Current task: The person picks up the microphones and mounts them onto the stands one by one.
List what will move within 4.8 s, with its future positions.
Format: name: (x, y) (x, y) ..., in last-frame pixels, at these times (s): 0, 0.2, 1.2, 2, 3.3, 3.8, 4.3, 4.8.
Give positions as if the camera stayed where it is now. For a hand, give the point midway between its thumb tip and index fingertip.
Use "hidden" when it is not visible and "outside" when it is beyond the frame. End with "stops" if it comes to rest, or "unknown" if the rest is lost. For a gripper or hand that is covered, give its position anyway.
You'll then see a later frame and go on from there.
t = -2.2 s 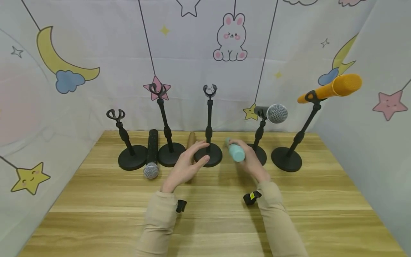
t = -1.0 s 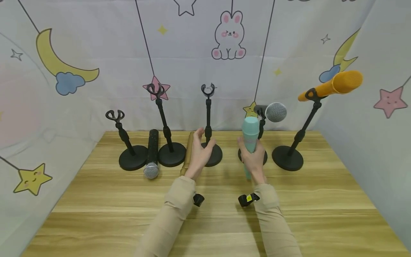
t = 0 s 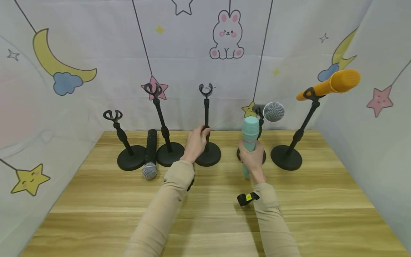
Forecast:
mint green microphone: (249, 143) (248, 143) (248, 143) (248, 141) (232, 82) (215, 91) (217, 96) (217, 95)
black microphone stand: (207, 129) (207, 131) (212, 145) (213, 151) stops
left hand: (207, 131) (207, 133) (211, 144) (213, 155) stops
right hand: (236, 145) (235, 145) (235, 144) (234, 139) (211, 85) (196, 92) (201, 96) (202, 96)

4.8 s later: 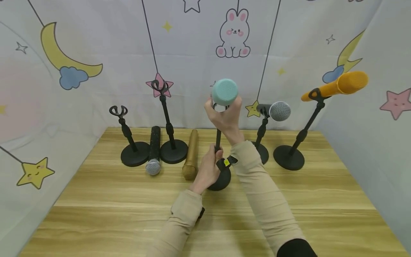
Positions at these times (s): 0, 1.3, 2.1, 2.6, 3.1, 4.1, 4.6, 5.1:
mint green microphone: (224, 94) (220, 103) (223, 102) (223, 105) (222, 110) (220, 109) (224, 110) (225, 114)
right hand: (209, 94) (207, 94) (207, 96) (206, 96) (206, 98) (204, 113) (203, 115) (204, 116)

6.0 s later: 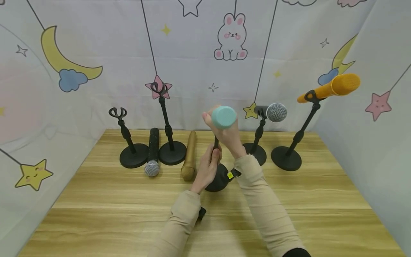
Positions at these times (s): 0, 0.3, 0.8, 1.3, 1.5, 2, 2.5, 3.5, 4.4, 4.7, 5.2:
right hand: (203, 119) (203, 119) (202, 118) (203, 118) (203, 119) (203, 119) (203, 119) (204, 121) (204, 122) (203, 122) (217, 130)

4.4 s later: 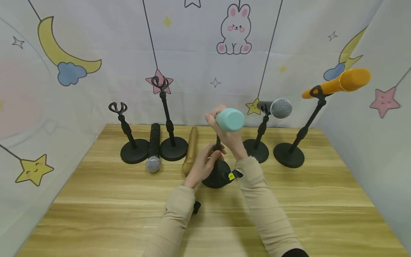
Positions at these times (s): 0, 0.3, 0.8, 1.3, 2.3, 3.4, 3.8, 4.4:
mint green microphone: (227, 119) (227, 119) (225, 118) (225, 106) (230, 90) stops
black microphone stand: (218, 146) (218, 146) (218, 147) (221, 138) (225, 123) stops
left hand: (219, 150) (219, 150) (218, 149) (221, 140) (225, 125) (214, 139) (195, 144) (167, 146)
right hand: (206, 118) (205, 118) (220, 126) (226, 159) (233, 177) (233, 176) (229, 174) (211, 163)

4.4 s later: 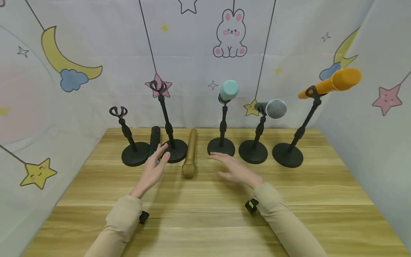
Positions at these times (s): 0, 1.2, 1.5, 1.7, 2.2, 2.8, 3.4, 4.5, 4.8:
gold microphone: (191, 153) (191, 153) (191, 153) (186, 153) (188, 154) (189, 154) (197, 158) (222, 158) (235, 157)
left hand: (166, 147) (150, 155) (151, 156) unknown
right hand: (210, 164) (190, 154) (189, 154) (189, 156) (191, 157) (191, 155) (196, 162) (213, 159) (220, 156)

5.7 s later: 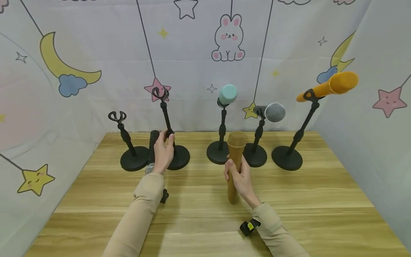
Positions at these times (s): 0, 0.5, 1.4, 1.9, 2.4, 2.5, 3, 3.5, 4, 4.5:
gold microphone: (235, 164) (235, 166) (231, 145) (222, 115) (211, 95) (207, 95) (196, 105) (194, 108) stops
black microphone stand: (170, 132) (177, 139) (193, 156) (198, 161) stops
left hand: (171, 132) (178, 137) (196, 158) (200, 162) stops
right hand: (224, 158) (225, 160) (220, 143) (211, 119) (194, 101) (189, 102) (178, 108) (181, 107) stops

